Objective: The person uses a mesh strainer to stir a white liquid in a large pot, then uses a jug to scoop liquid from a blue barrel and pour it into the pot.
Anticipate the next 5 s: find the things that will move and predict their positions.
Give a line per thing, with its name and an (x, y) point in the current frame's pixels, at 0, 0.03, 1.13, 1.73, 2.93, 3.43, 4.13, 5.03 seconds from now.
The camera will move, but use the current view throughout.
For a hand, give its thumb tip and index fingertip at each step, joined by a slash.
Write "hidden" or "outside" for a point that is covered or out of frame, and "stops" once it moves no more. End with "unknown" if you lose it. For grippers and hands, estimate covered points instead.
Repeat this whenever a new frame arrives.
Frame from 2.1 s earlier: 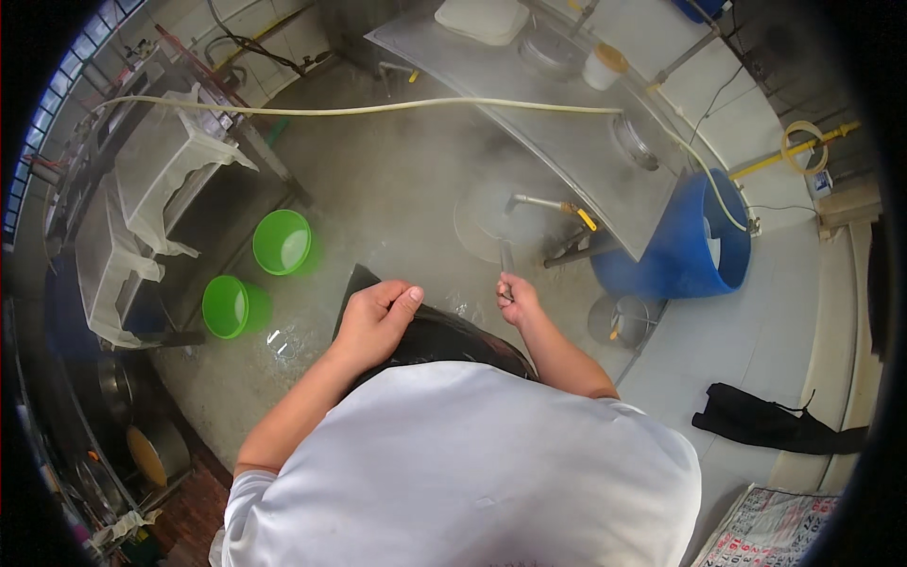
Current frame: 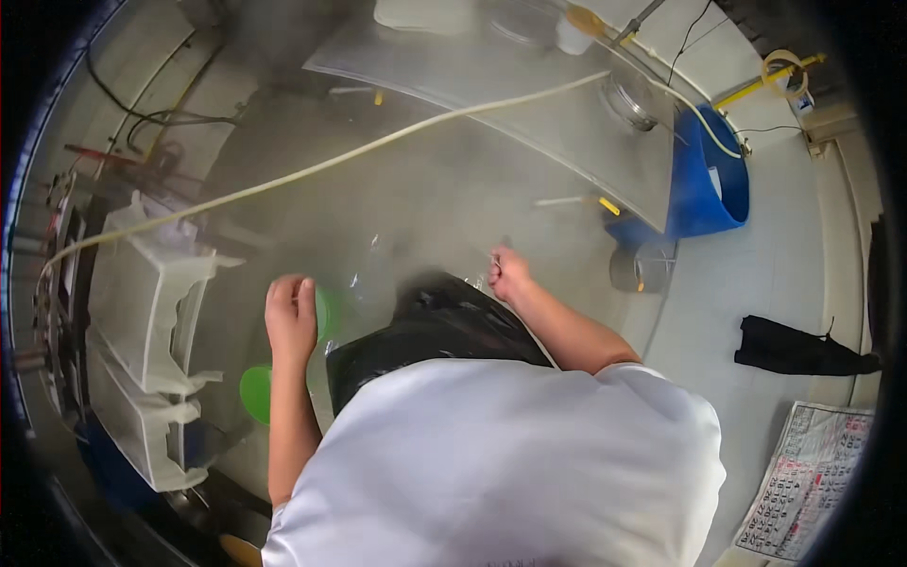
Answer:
long-handled mesh strainer: (507, 232) (507, 232) (499, 192) hidden (489, 205) (497, 224) hidden (522, 250)
left hand: (312, 288)/(308, 287) (318, 268)/(313, 266) (260, 108)/(247, 113) (278, 89)/(276, 83) (276, 131)/(277, 128) (252, 105)/(250, 114) (307, 219)/(305, 215) (383, 372)/(385, 367)
right hand: (498, 249)/(501, 254) (495, 245)/(498, 250) (506, 199)/(503, 201) (508, 195)/(502, 196) (486, 210)/(490, 212) (460, 248)/(464, 253) (489, 272)/(491, 277) (512, 287)/(516, 280)

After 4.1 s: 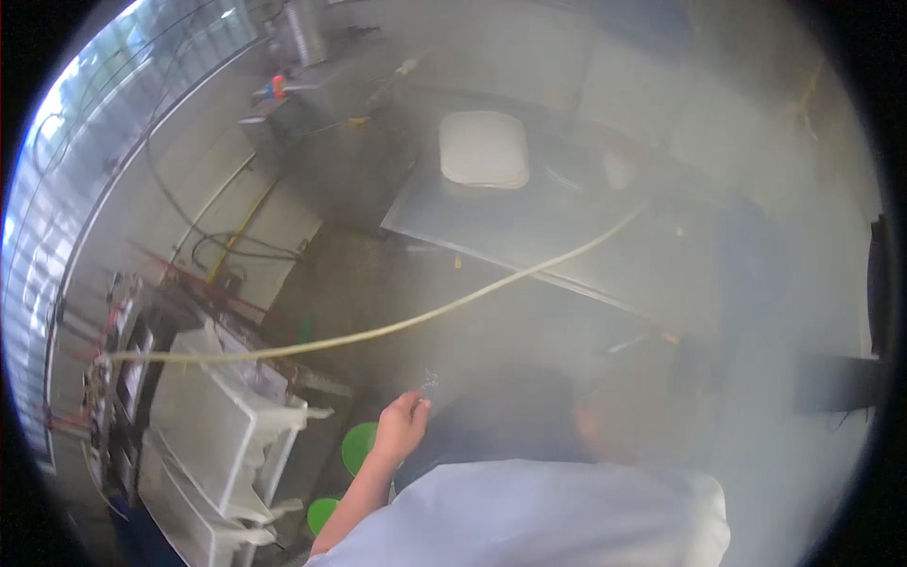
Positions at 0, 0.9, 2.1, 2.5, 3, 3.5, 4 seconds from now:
left hand: (426, 401)/(420, 395) (519, 526)/(516, 521) outside outside/(567, 565) (576, 561)/(568, 558) stops
right hand: (573, 410)/(574, 413) (596, 421)/(598, 413) (613, 423)/(613, 425) (613, 427)/(612, 429) (613, 416)/(612, 416) (616, 421)/(618, 419) (617, 422)/(618, 423)

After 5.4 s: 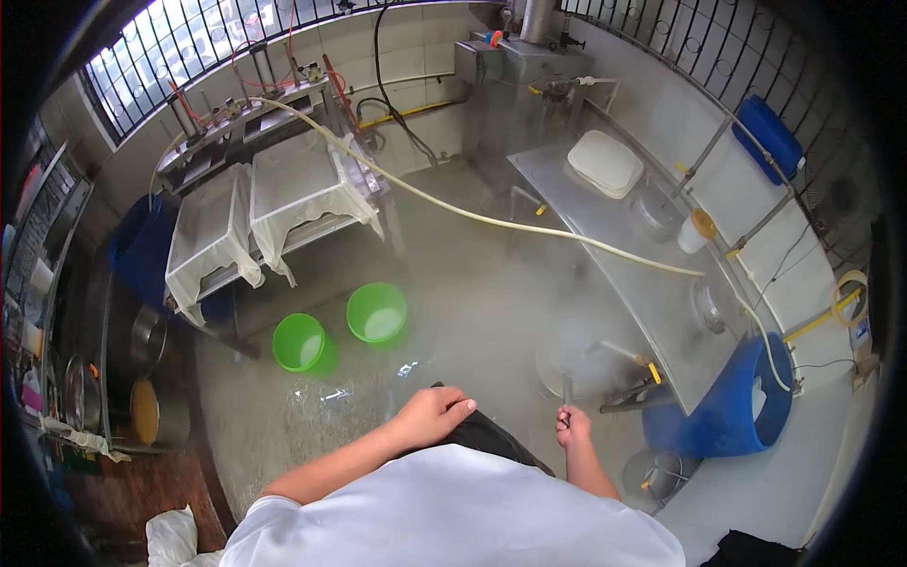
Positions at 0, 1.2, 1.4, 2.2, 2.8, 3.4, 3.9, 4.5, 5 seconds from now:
long-handled mesh strainer: (570, 357) (582, 358) (577, 358) (598, 373) (583, 367) (588, 376) (581, 386) (576, 365) (580, 367)
left hand: (472, 402)/(466, 405) (468, 403)/(461, 409) (470, 405)/(462, 411) (466, 407)/(459, 412) (468, 411)/(460, 415) (465, 410)/(458, 414) (449, 402)/(446, 405) (441, 406)/(438, 410) (466, 418)/(460, 420)
right hand: (567, 404)/(566, 405) (571, 405)/(571, 406) (570, 405)/(569, 407) (569, 410)/(570, 411) (572, 409)/(571, 409) (580, 402)/(582, 402) (580, 398)/(581, 399) (583, 386)/(585, 386) (586, 398)/(587, 400)

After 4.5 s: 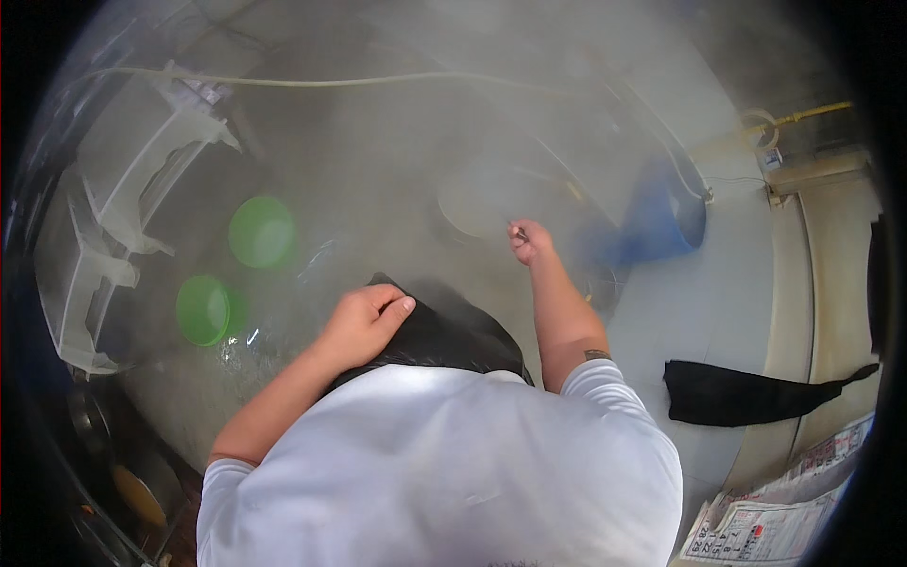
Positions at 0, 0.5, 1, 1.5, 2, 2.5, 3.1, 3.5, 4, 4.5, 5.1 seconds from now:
long-handled mesh strainer: (499, 201) (504, 202) (525, 207) (520, 206) (527, 208) (521, 209) (498, 193) (505, 197) (512, 196) (507, 201) (513, 205)
left hand: (408, 299)/(403, 304) (441, 299)/(431, 303) (512, 308)/(497, 313) (526, 308)/(509, 312) (509, 302)/(494, 305) (493, 303)/(479, 308) stops
right hand: (514, 220)/(516, 220) (521, 231)/(523, 233) (539, 227)/(541, 228) (537, 238)/(539, 239) (545, 228)/(546, 229) (536, 230)/(535, 226) (530, 235)/(531, 234) (533, 232)/(535, 232) (535, 232)/(536, 231) (529, 239)/(530, 239) (524, 243)/(526, 246)

